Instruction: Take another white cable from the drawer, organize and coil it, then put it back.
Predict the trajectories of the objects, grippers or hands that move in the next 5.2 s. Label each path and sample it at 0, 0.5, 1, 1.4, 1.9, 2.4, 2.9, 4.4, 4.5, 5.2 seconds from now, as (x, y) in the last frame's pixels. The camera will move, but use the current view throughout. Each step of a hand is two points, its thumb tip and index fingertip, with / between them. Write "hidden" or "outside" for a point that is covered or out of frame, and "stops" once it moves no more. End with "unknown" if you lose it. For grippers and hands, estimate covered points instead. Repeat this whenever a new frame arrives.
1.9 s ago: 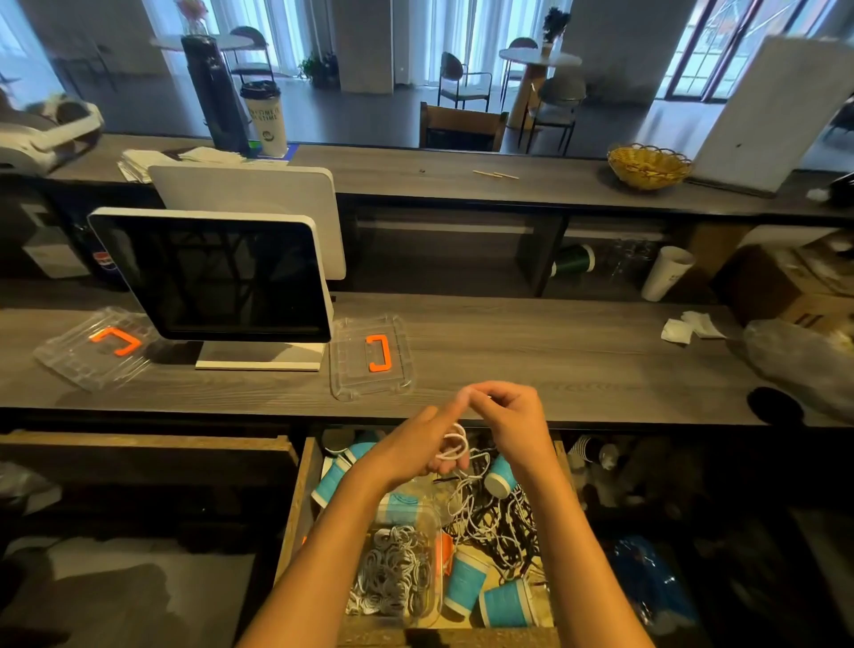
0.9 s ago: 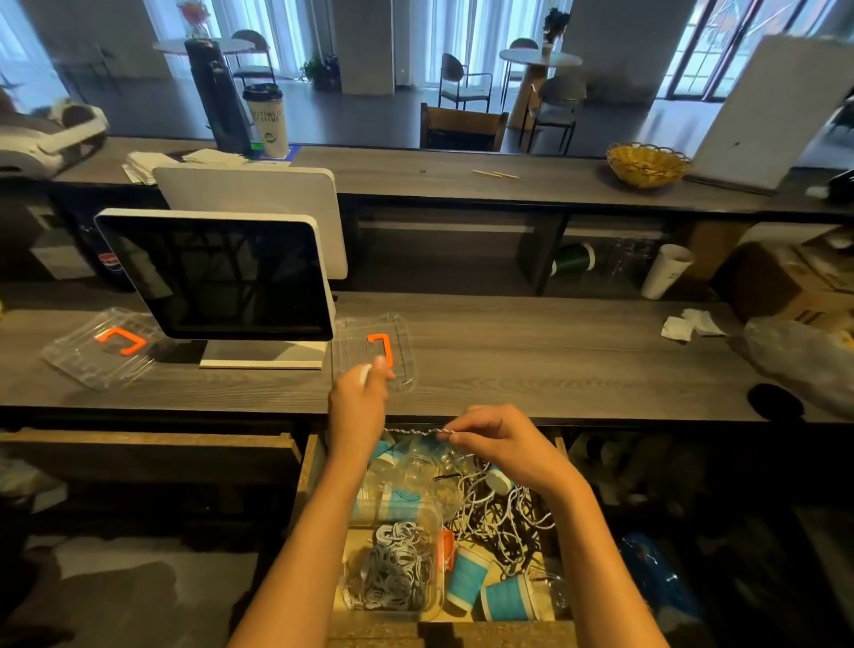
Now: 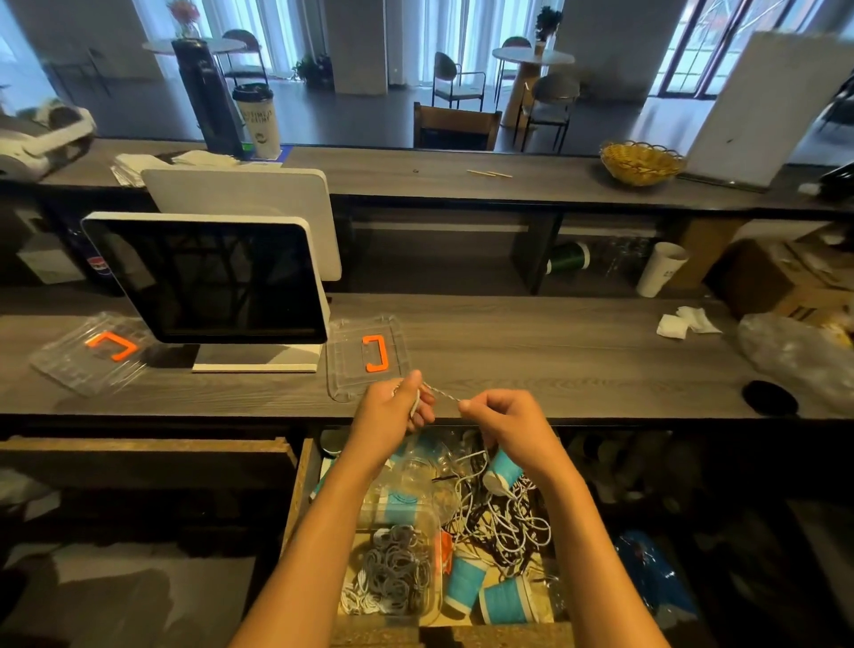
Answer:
white cable: (422, 395) (402, 423) (450, 440) (420, 396) (388, 427) (446, 432) (398, 394) (405, 395) (385, 397) (422, 427)
left hand: (412, 368)/(432, 401) (371, 357)/(390, 377) (461, 387)/(478, 456) (423, 380)/(434, 410) (357, 356)/(377, 375) (446, 376)/(471, 460) (392, 367)/(413, 383) (399, 373)/(419, 402) (365, 365)/(394, 375) (419, 377)/(431, 413)
right hand: (459, 403)/(463, 423) (459, 412)/(451, 418) (459, 387)/(448, 389) (456, 393)/(457, 398) (456, 424)/(448, 431) (458, 388)/(448, 388) (455, 397)/(453, 407) (454, 406)/(448, 412) (456, 409)/(452, 417) (434, 411)/(425, 418)

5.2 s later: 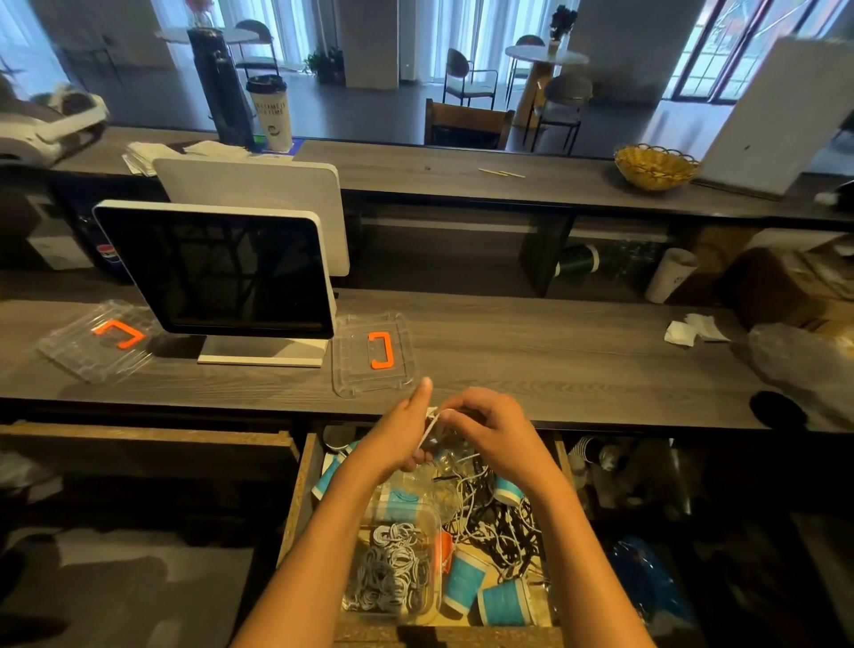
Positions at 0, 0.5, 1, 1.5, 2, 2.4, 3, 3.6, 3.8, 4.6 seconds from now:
white cable: (430, 428) (426, 445) (468, 420) (473, 440) (409, 397) (440, 421) (402, 317) (449, 402) (441, 395) (412, 383)
left hand: (428, 377)/(438, 413) (429, 377)/(469, 438) (463, 402)/(462, 433) (463, 419)/(453, 447) (385, 376)/(390, 406) (431, 397)/(424, 428) (374, 312)/(398, 327) (435, 380)/(439, 406) (425, 369)/(441, 392) (391, 364)/(404, 396)
right hand: (442, 412)/(433, 418) (433, 399)/(436, 422) (491, 382)/(480, 404) (493, 389)/(488, 378) (423, 428)/(418, 427) (459, 388)/(455, 408) (486, 435)/(478, 429) (472, 375)/(450, 359) (474, 387)/(453, 402) (419, 449)/(410, 457)

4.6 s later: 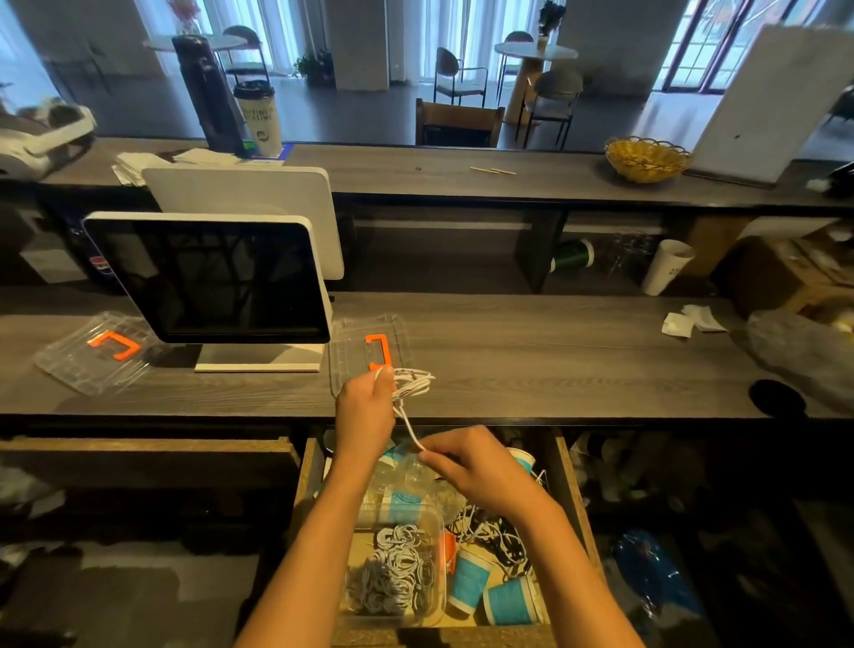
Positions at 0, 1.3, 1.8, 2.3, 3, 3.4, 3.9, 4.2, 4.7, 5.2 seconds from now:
white cable: (408, 385) (409, 395) (459, 424) (431, 374) (441, 384) (434, 416) (454, 431) (453, 424) (447, 415) (451, 398)
left hand: (387, 366)/(401, 398) (382, 373)/(398, 402) (445, 398)/(441, 433) (408, 370)/(424, 394) (421, 372)/(442, 392) (416, 399)/(409, 429) (449, 421)/(447, 443) (442, 410)/(442, 423) (443, 419)/(457, 413) (447, 410)/(445, 383)
right hand: (417, 451)/(408, 459) (411, 433)/(418, 448) (472, 382)/(464, 407) (432, 416)/(423, 432) (449, 399)/(436, 418) (425, 434)/(428, 458) (456, 417)/(452, 431) (459, 413)/(457, 424) (467, 404)/(462, 395) (474, 392)/(476, 362)

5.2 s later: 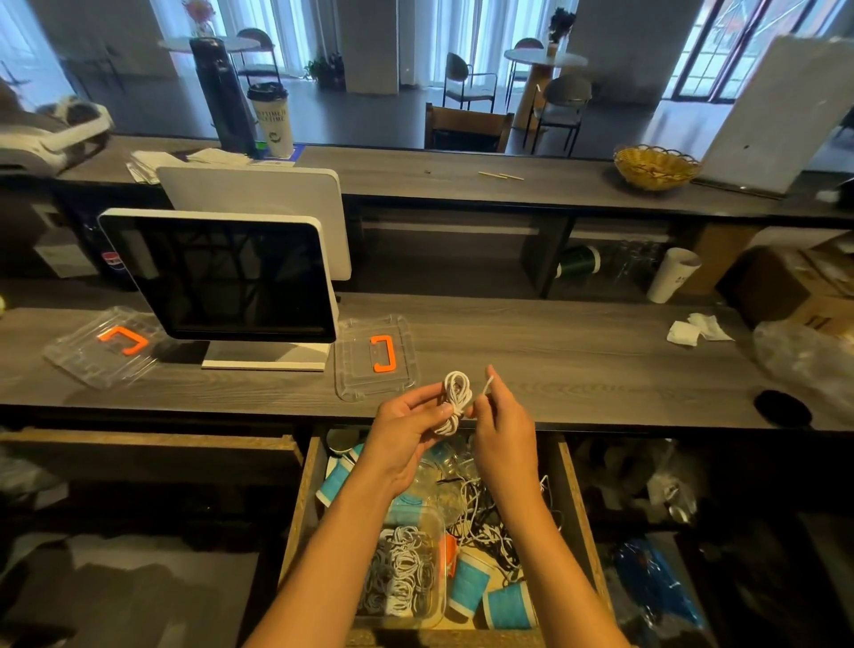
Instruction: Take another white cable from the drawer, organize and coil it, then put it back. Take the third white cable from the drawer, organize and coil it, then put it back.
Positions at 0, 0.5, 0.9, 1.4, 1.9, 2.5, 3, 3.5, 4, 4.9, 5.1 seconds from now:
white cable: (455, 401) (454, 395) (464, 392) (462, 396) (455, 415) (422, 503) (391, 555) (395, 544) (395, 544) hidden hidden
white cable: hidden hidden hidden hidden (480, 490) (480, 490) (480, 490) (480, 490) (480, 490) (523, 459) (521, 455)
left hand: (452, 412)/(450, 385) (450, 408)/(448, 380) (458, 414)/(459, 380) (457, 416)/(458, 383) (454, 426)/(459, 399) (407, 500)/(414, 487) (376, 521)/(379, 528) (461, 511)/(467, 506) (487, 503)/(489, 513) (512, 448)/(527, 456) (506, 433)/(513, 445)
right hand: (479, 395)/(482, 365) (477, 400)/(478, 383) (472, 409)/(470, 394) (468, 410)/(460, 398) (467, 414)/(462, 396) (416, 497)/(412, 496) (389, 528)/(382, 530) (502, 526)/(495, 517) (515, 526)/(524, 522) (550, 471)/(530, 470) (558, 442)/(536, 427)

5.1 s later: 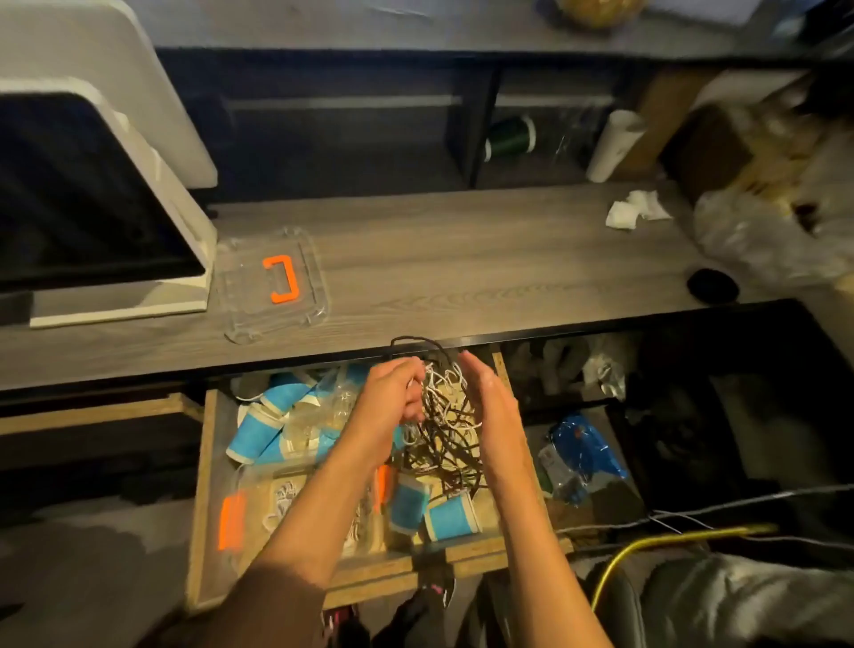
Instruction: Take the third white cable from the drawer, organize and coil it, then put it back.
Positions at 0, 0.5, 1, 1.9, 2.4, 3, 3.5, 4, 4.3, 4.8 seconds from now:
white cable: (440, 387) (425, 335) (430, 273) (367, 260) (336, 244) (311, 295) (358, 306) (375, 350) (358, 365) (354, 354)
blue paper cup: hidden (372, 511) (335, 517) stops
left hand: (419, 367)/(425, 383) (405, 279)/(416, 313) (390, 317)/(413, 323) (374, 259)/(386, 272) (340, 321)/(362, 329) (291, 307)/(309, 302) (311, 312)/(350, 330) (326, 350)/(350, 391) (309, 351)/(334, 410) (308, 347)/(342, 357)
right hand: (480, 370)/(456, 354) (433, 357)/(413, 381) (468, 283)/(447, 298) (421, 355)/(403, 378) (448, 296)/(432, 310) (402, 359)/(393, 362) (382, 319)/(364, 355) (419, 337)/(399, 361) (364, 310)/(333, 315) (368, 299)/(374, 346)

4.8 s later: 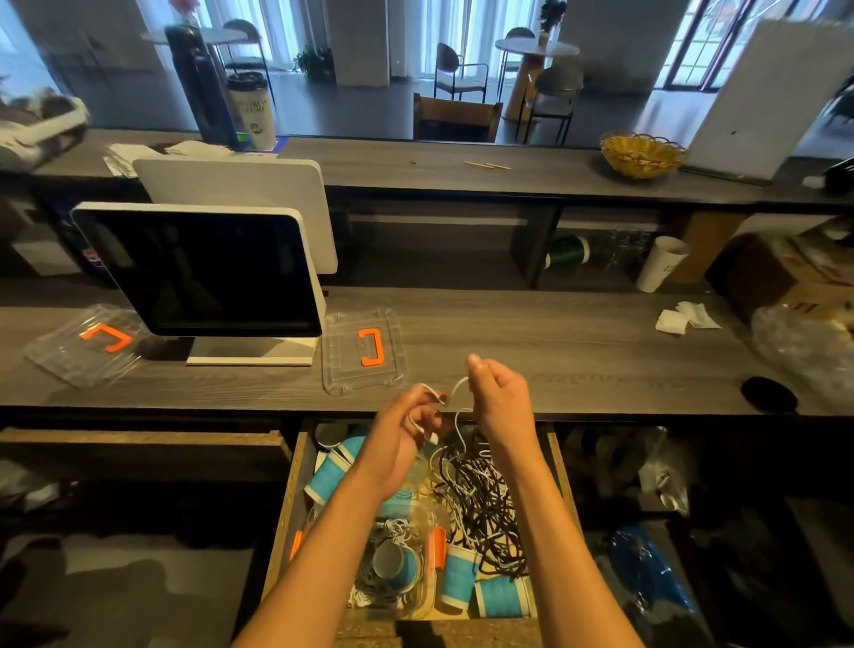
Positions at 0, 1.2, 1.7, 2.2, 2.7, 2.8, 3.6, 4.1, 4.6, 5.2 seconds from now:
white cable: (447, 401) (425, 405) (447, 411) (388, 391) (435, 415) (448, 431) (387, 405) (430, 411) (428, 390) (392, 423)
left hand: (422, 387)/(443, 399) (413, 365)/(427, 412) (441, 384)/(416, 426) (331, 355)/(350, 348) (430, 372)/(450, 432) (454, 384)/(462, 453) (350, 358)/(370, 367) (417, 364)/(445, 426) (433, 390)/(417, 414) (356, 355)/(380, 379)
right hand: (469, 357)/(471, 390) (435, 389)/(427, 408) (449, 389)/(442, 384) (460, 411)/(458, 415) (449, 387)/(445, 384) (451, 388)/(455, 388) (442, 411)/(442, 412) (426, 406)/(426, 405) (456, 394)/(456, 395) (445, 426)/(434, 426)

